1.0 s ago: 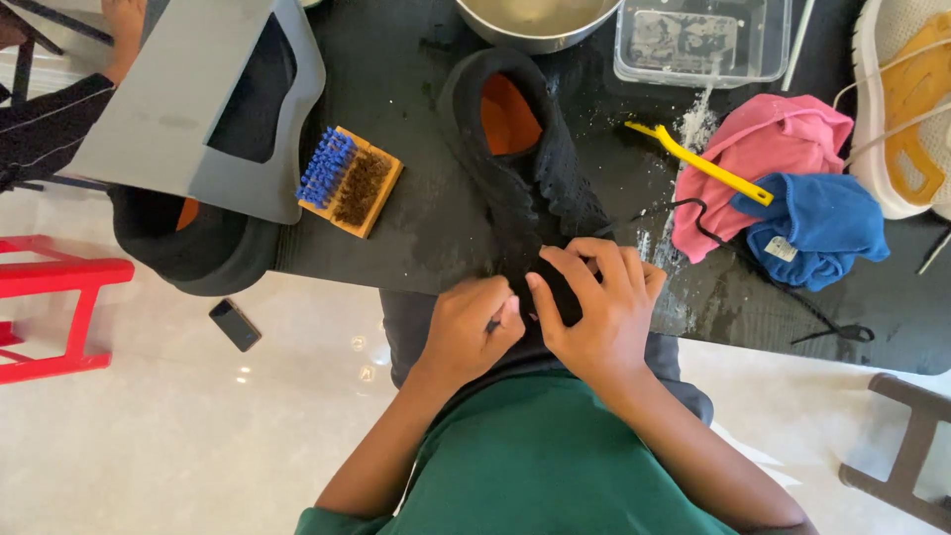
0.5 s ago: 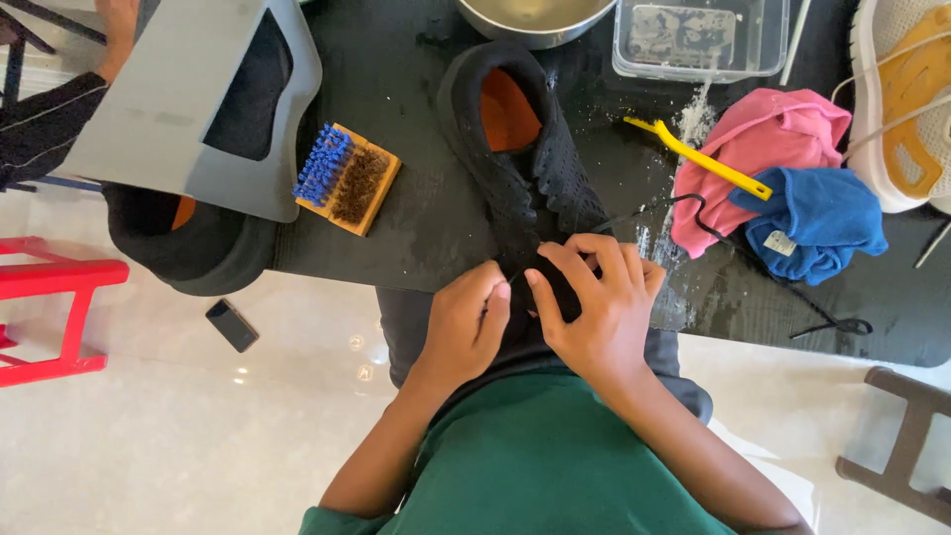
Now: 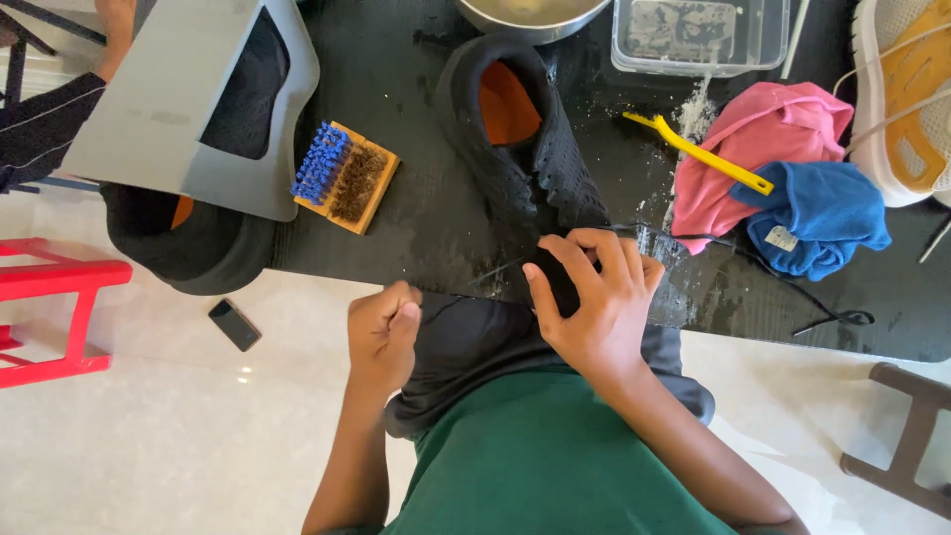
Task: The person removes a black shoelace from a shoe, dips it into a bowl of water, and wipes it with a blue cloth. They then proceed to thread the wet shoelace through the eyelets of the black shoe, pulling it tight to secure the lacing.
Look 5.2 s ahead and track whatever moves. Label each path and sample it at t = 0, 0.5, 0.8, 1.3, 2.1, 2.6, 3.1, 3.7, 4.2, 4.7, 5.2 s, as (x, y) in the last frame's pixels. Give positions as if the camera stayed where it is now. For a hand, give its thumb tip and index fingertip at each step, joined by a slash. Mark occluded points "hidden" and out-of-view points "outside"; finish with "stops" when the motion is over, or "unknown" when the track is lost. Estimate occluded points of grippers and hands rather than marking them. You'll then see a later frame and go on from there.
black sneaker with orange insole: (530, 171) (534, 174) (527, 169) (522, 169) (528, 189) (528, 189) (528, 189) (542, 205) (546, 218) (526, 224) (528, 228)
black shoelace: (498, 270) (516, 270) (519, 260) (528, 264) (522, 323) (608, 364) (689, 444) (654, 324) (719, 207) (599, 181) (583, 175)
left hand: (406, 296)/(396, 337) (429, 304)/(399, 259) (531, 279)/(504, 256) (524, 265)/(504, 296) (527, 385)/(564, 282) (385, 299)/(379, 341) (402, 322)/(374, 296) (537, 196)/(570, 202) (588, 166)/(588, 173) (575, 150)/(570, 172) (571, 159)/(559, 177)
right hand: (532, 259)/(542, 246) (533, 265)/(545, 243) (535, 267)/(559, 270) (540, 265)/(559, 276) (528, 440)/(517, 400) (830, 410)/(815, 395) outside (701, 270)/(673, 298) (722, 143)/(707, 175) (618, 180)/(615, 201) (596, 178)/(612, 207)

